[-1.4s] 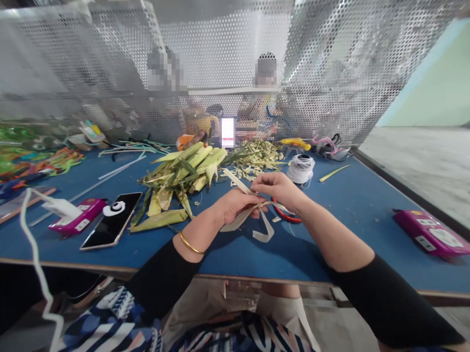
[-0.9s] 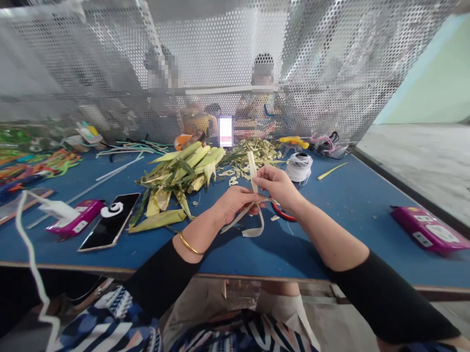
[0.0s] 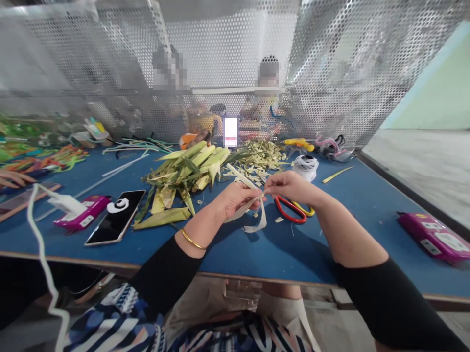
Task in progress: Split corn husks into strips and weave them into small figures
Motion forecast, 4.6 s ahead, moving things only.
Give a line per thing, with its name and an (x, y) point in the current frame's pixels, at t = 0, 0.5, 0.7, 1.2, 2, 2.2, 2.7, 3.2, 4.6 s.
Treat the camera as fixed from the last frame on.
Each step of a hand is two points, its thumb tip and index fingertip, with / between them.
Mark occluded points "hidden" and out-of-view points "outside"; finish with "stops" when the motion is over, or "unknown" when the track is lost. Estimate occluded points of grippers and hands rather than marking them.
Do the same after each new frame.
pale woven corn husk strips: (260, 195) (252, 181) (252, 182) (262, 193) (262, 197) (262, 197) (263, 197) (258, 189) (253, 183)
left hand: (263, 193)/(261, 195) (254, 183)/(255, 174) (255, 182)/(254, 176) (268, 196)/(266, 195) (265, 199)/(268, 204) (267, 202)/(269, 207) (270, 193)/(269, 203) (262, 183)/(261, 190) (253, 178)/(252, 185)
right hand: (263, 191)/(266, 196) (251, 190)/(262, 200) (252, 192)/(262, 199) (258, 179)/(260, 184) (257, 180)/(264, 188) (258, 180)/(266, 188) (259, 175)/(266, 186) (256, 177)/(260, 191) (253, 187)/(259, 191)

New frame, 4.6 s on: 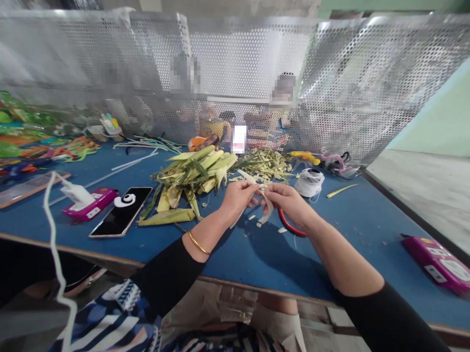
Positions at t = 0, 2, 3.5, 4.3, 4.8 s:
left hand: (260, 186)/(259, 192) (260, 189)/(260, 190) (257, 189)/(261, 196) (268, 194)/(271, 203) (264, 195)/(268, 202)
right hand: (260, 194)/(266, 199) (255, 199)/(253, 205) (270, 197)/(260, 190) (269, 186)/(272, 197) (266, 186)/(269, 195)

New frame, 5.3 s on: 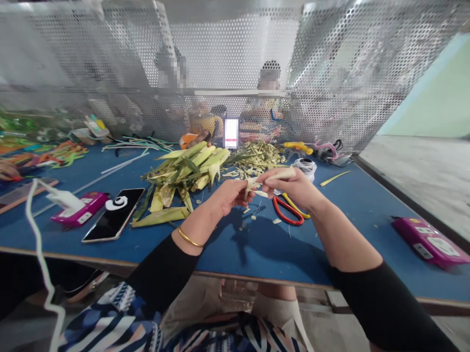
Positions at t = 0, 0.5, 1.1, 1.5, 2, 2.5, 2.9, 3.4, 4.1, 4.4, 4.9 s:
pale woven corn husk strips: (252, 185) (257, 186) (258, 187) (257, 190) (258, 190) (258, 190) (258, 190) (259, 190) (257, 193) (256, 195) (263, 196)
left hand: (250, 186)/(255, 190) (256, 184)/(263, 192) (254, 183)/(260, 193) (256, 185)/(261, 196) (255, 184)/(261, 195) (255, 184)/(263, 196) (257, 183)/(263, 197) (258, 183)/(263, 197) (259, 176)/(260, 201) (258, 178)/(258, 201) (264, 187)/(263, 201)
right hand: (263, 183)/(259, 184) (265, 170)/(266, 174) (267, 185)/(272, 192) (265, 188)/(270, 196) (264, 187)/(266, 193) (264, 186)/(265, 190) (265, 186)/(265, 190) (264, 187)/(264, 188) (260, 190)/(257, 190) (259, 194)/(256, 188) (261, 187)/(261, 186)

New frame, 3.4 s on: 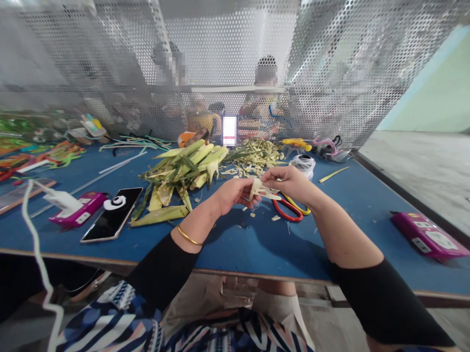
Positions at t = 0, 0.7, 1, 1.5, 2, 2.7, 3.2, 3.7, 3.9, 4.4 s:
pale woven corn husk strips: (257, 188) (256, 190) (255, 192) (261, 193) (267, 201) (270, 206) (267, 202) (256, 189) (256, 188) (243, 174)
left hand: (257, 180)/(262, 194) (257, 173)/(259, 198) (256, 175)/(257, 199) (262, 184)/(262, 198) (272, 199)/(264, 209) (278, 203)/(270, 219) (277, 206)/(269, 217) (265, 188)/(260, 198) (265, 187)/(260, 197) (249, 178)/(252, 176)
right hand: (263, 184)/(262, 185) (258, 187)/(255, 188) (257, 191)/(254, 186) (260, 185)/(259, 183) (259, 190)/(261, 193) (259, 176)/(265, 183) (263, 165)/(267, 172) (262, 180)/(267, 187) (264, 181)/(266, 188) (246, 187)/(257, 198)

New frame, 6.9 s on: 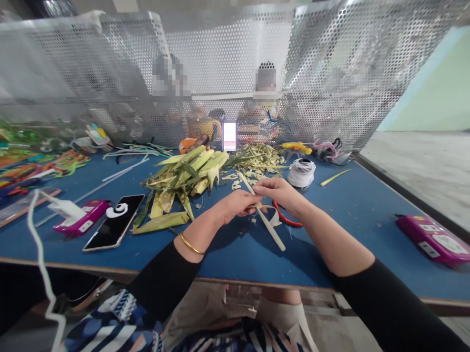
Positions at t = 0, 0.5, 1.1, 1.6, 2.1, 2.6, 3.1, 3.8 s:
pale woven corn husk strips: (258, 203) (263, 204) (250, 182) (250, 183) (250, 182) (251, 185) (252, 191) (254, 196)
left hand: (268, 198)/(265, 213) (269, 201)/(261, 212) (257, 185)/(253, 188) (255, 186)/(256, 182) (251, 185)/(251, 180) (254, 183)/(253, 186) (252, 180)/(253, 189) (258, 196)/(256, 202)
right hand: (252, 189)/(255, 195) (259, 182)/(260, 186) (247, 193)/(256, 205) (250, 198)/(260, 205) (248, 200)/(257, 208) (255, 189)/(262, 199) (259, 183)/(260, 184) (260, 188)/(264, 198)

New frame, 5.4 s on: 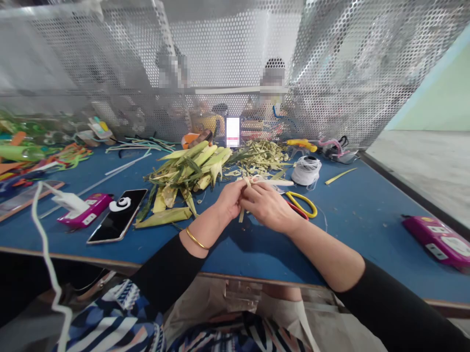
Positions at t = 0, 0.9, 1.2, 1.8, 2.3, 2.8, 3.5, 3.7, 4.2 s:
pale woven corn husk strips: (248, 183) (254, 183) (248, 180) (248, 180) (257, 179) (259, 183) (261, 181) (257, 180) (255, 184)
right hand: (244, 203)/(243, 207) (257, 181)/(260, 187) (254, 186)/(261, 191) (252, 194)/(248, 198) (262, 178)/(261, 185) (265, 186)/(269, 192) (262, 181)/(267, 192) (262, 179)/(262, 182) (262, 177)/(262, 184)

